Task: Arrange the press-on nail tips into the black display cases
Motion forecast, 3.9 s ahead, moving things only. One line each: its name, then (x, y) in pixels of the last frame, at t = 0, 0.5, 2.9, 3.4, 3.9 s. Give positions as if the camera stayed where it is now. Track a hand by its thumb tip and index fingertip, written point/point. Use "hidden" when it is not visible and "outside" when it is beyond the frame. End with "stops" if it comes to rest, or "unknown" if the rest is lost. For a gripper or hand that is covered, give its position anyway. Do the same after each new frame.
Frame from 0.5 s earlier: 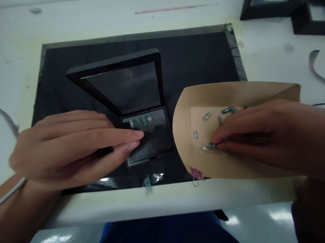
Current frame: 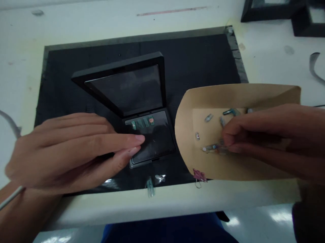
left hand: (124, 142)/(140, 135) (136, 145)/(144, 141) (143, 156)/(147, 148) (141, 154)/(144, 150) (150, 173)/(143, 162)

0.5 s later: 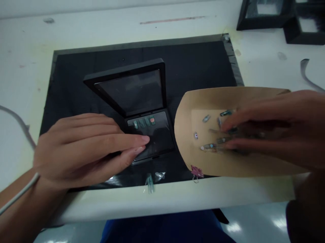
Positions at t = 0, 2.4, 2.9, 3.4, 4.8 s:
left hand: (138, 142)/(145, 139) (145, 152)/(148, 145) (143, 150)/(146, 146) (151, 168)/(145, 158) unknown

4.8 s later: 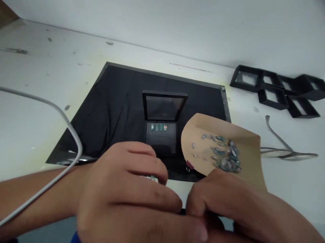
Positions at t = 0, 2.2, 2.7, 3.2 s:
small blue decorated nail tip: hidden (169, 200) (183, 171) (194, 149)
right hand: (186, 242)/(200, 241) (165, 207)/(157, 172) unknown

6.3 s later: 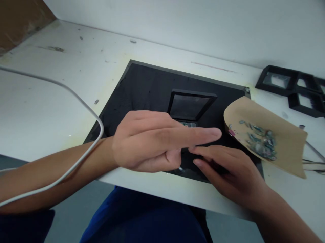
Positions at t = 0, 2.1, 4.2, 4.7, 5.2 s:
large gray-green nail tip: hidden (206, 152) (214, 170) (215, 169) (221, 178)
left hand: (181, 140)/(203, 149) (204, 167)/(221, 152) (218, 188)/(237, 161) (218, 190)/(246, 160) (214, 181)/(259, 175)
right hand: (197, 159)/(189, 153) (194, 165)/(200, 141) unknown

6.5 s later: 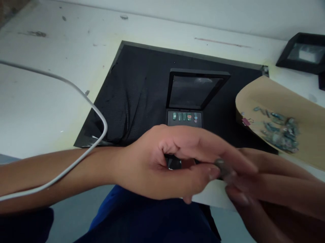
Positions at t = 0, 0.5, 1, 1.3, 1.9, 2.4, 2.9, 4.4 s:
large gray-green nail tip: (223, 169) (202, 156) (217, 158) (220, 172) (211, 151) (222, 161) (239, 177) hidden
left hand: (217, 174)/(257, 181) (200, 168)/(223, 160) (209, 158)/(206, 161) (207, 165)/(213, 163) (204, 155)/(240, 116) (207, 156)/(214, 184) (220, 164)/(231, 181) (172, 141)/(165, 148)
right hand: (219, 181)/(220, 186) (218, 170)/(217, 186) (211, 166)/(207, 176) (210, 162)/(205, 177) (208, 161)/(209, 164) (210, 155)/(207, 156) (209, 166)/(220, 132) (205, 157)/(198, 156)

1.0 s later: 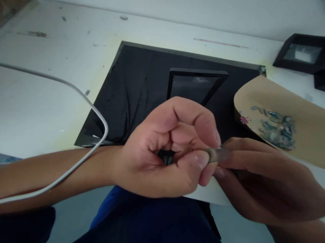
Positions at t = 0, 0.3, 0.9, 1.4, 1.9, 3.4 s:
large gray-green nail tip: (216, 155) (219, 168) (210, 148) (221, 157) (236, 171) hidden
left hand: (208, 153)/(205, 156) (206, 161)/(212, 158) (204, 151)/(236, 113) (206, 152)/(213, 177) (219, 159)/(228, 174) (172, 139)/(165, 147)
right hand: (210, 163)/(206, 173) (209, 159)/(204, 174) (207, 158)/(208, 160) (209, 152)/(206, 152) (208, 163)/(218, 128) (204, 154)/(198, 153)

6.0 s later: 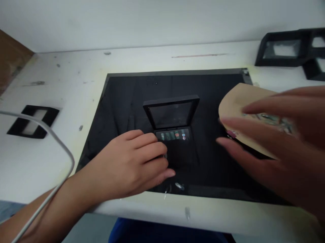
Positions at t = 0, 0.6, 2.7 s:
left hand: (176, 172)/(168, 161) (179, 235)/(151, 182) (159, 212)/(167, 178)
right hand: (239, 138)/(229, 124) (191, 142)/(186, 141) (201, 142)/(181, 140)

